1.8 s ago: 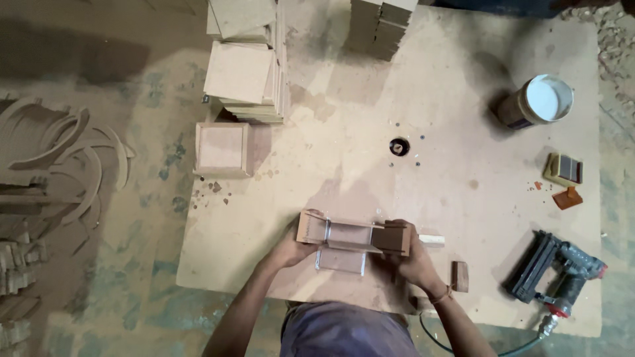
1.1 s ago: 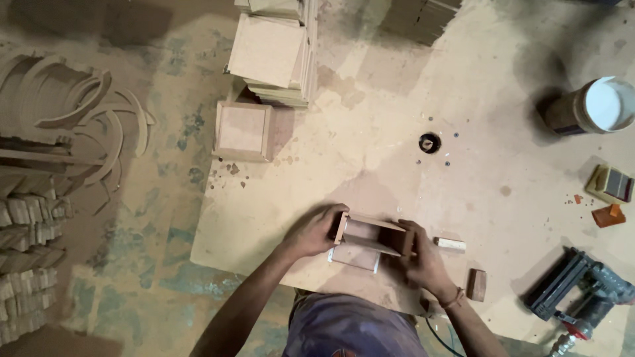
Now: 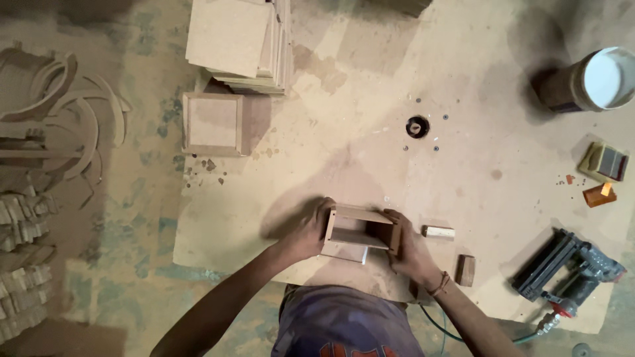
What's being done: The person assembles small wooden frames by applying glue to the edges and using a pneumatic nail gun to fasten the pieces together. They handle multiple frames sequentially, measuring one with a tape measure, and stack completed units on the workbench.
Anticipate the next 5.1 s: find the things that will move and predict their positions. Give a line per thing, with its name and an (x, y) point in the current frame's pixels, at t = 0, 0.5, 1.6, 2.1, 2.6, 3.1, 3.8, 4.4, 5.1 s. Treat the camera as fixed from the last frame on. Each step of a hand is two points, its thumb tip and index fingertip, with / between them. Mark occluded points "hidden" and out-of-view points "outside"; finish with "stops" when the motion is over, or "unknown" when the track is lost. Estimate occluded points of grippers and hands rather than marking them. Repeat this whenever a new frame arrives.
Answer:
small wooden box frame: (362, 230) (359, 233) (361, 218) (352, 217) (363, 219) stops
small wooden side panel with glued edges: (343, 252) (343, 252) (354, 281) (365, 248) (349, 239) (349, 235) (347, 237) (345, 236) (361, 231)
left hand: (338, 236)/(335, 203) (338, 235)/(332, 199) (365, 292)/(360, 254) (340, 248)/(329, 201) (347, 240)/(345, 192) (346, 243)/(346, 196) (345, 241)/(345, 194) (346, 240)/(345, 192) (344, 185)/(340, 182)
right hand: (386, 253)/(390, 210) (383, 254)/(390, 208) (410, 285)/(424, 256) (371, 257)/(370, 223) (365, 249)/(349, 220) (362, 246)/(349, 219) (356, 243)/(346, 221) (356, 245)/(344, 220) (395, 176)/(372, 190)

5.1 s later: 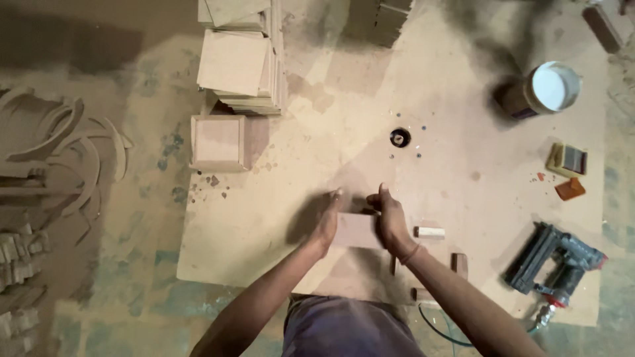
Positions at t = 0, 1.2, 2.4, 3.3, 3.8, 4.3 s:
small wooden box frame: (357, 228) (345, 263) (389, 275) (418, 284) stops
left hand: (339, 192)/(335, 192) (337, 280)/(315, 236) (365, 272)/(385, 245) (393, 302)/(406, 258) (396, 303)/(409, 256) (398, 301)/(410, 255)
right hand: (384, 180)/(366, 196) (360, 266)/(378, 241) (432, 308)/(424, 251) (452, 317)/(447, 258) (459, 313)/(449, 259) (457, 313)/(447, 258)

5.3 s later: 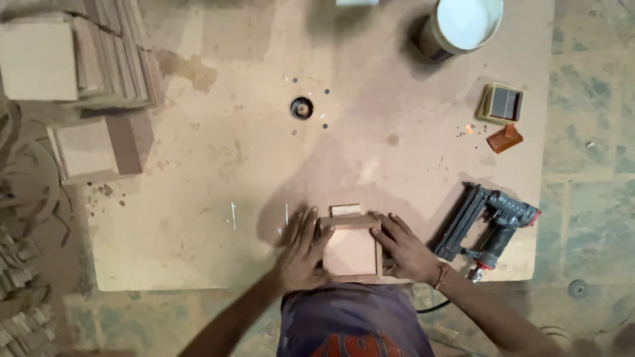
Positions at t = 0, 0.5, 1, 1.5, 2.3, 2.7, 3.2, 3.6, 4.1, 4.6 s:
grey and red pneumatic nail gun: (485, 224) (485, 222) (454, 237) (411, 256) (409, 258) (412, 260) (413, 263) (423, 244) (408, 185) (404, 182)
left hand: (342, 280)/(331, 225) (379, 241)/(354, 216) (383, 245)/(370, 214) (373, 248)/(363, 229) (373, 253)/(358, 229) (373, 248)/(358, 226) (372, 247)/(359, 225) (377, 245)/(359, 222) (384, 255)/(362, 226) (390, 267)/(368, 231)
right hand: (380, 272)/(371, 225) (478, 247)/(503, 235) (459, 245)/(459, 246) (418, 264)/(413, 257) (414, 267)/(408, 263) (415, 272)/(409, 264) (417, 278)/(411, 268) (432, 255)/(424, 247) (416, 186)/(409, 184) (416, 184)/(407, 181)

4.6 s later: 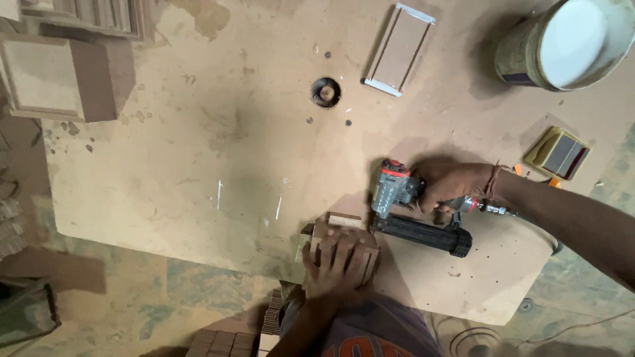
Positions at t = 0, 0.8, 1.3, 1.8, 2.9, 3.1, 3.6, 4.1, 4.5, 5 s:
grey and red pneumatic nail gun: (417, 208) (422, 214) (425, 215) (427, 218) (374, 201) (372, 199) (372, 201) (374, 204) (379, 205) (385, 210)
left hand: (372, 281)/(360, 242) (375, 279)/(358, 241) (372, 276)/(358, 240) (372, 278)/(359, 241) (333, 250)/(318, 232) (337, 251)/(320, 235) (339, 252)/(325, 234) (337, 251)/(322, 248) stops
right hand: (429, 213)/(420, 206) (434, 221)/(420, 211) (440, 224)/(433, 219) (441, 225)/(431, 218) (381, 205)/(376, 199) (377, 204)/(373, 199) (376, 205)/(375, 200) (380, 210)/(377, 205) (386, 212)/(386, 202) (392, 216)/(393, 202)

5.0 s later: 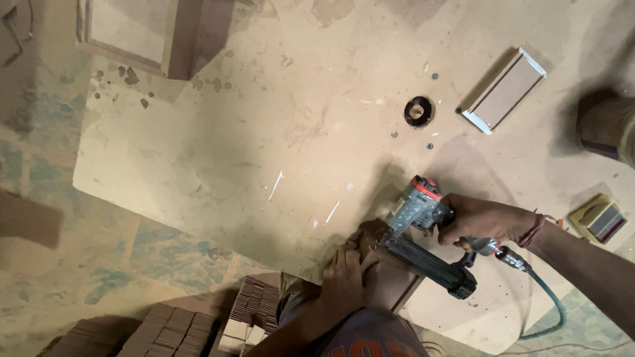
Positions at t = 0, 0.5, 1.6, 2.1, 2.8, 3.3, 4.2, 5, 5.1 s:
small wooden box frame: (385, 272) (382, 277) (385, 282) (385, 282) (385, 282) (385, 282) (390, 282) (374, 259) (372, 261)
grey and red pneumatic nail gun: (432, 235) (429, 231) (326, 251) (329, 252) (329, 259) (328, 267) outside (383, 314) (386, 312)
left hand: (379, 264)/(359, 257) (374, 262)/(356, 249) (294, 212)/(323, 211) (297, 212)/(327, 211) (294, 216)/(323, 217) (296, 220)/(323, 225) (352, 290)/(386, 280) (360, 283)/(386, 278) (360, 282)/(387, 277)
right hand: (440, 243)/(439, 229) (465, 254)/(436, 229) (286, 257)/(336, 247) (288, 250)/(333, 247) (286, 263)/(335, 255) (281, 276)/(341, 264) outside (384, 325)/(384, 313) (387, 321)/(387, 311)

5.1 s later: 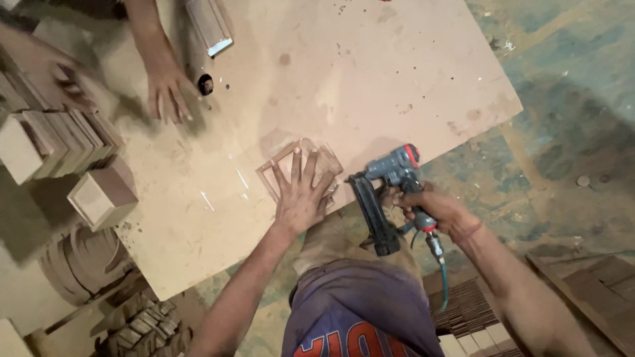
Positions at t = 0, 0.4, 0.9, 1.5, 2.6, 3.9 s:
left hand: (326, 197)/(332, 172) (326, 200)/(331, 174) (325, 199)/(331, 173) (326, 198)/(335, 168) (347, 211)/(348, 206) (356, 209)/(345, 195)
right hand: (395, 201)/(390, 195) (395, 190)/(386, 185) (396, 192)/(387, 186) (401, 197)/(391, 191) (389, 241)/(370, 201) (401, 233)/(377, 202)

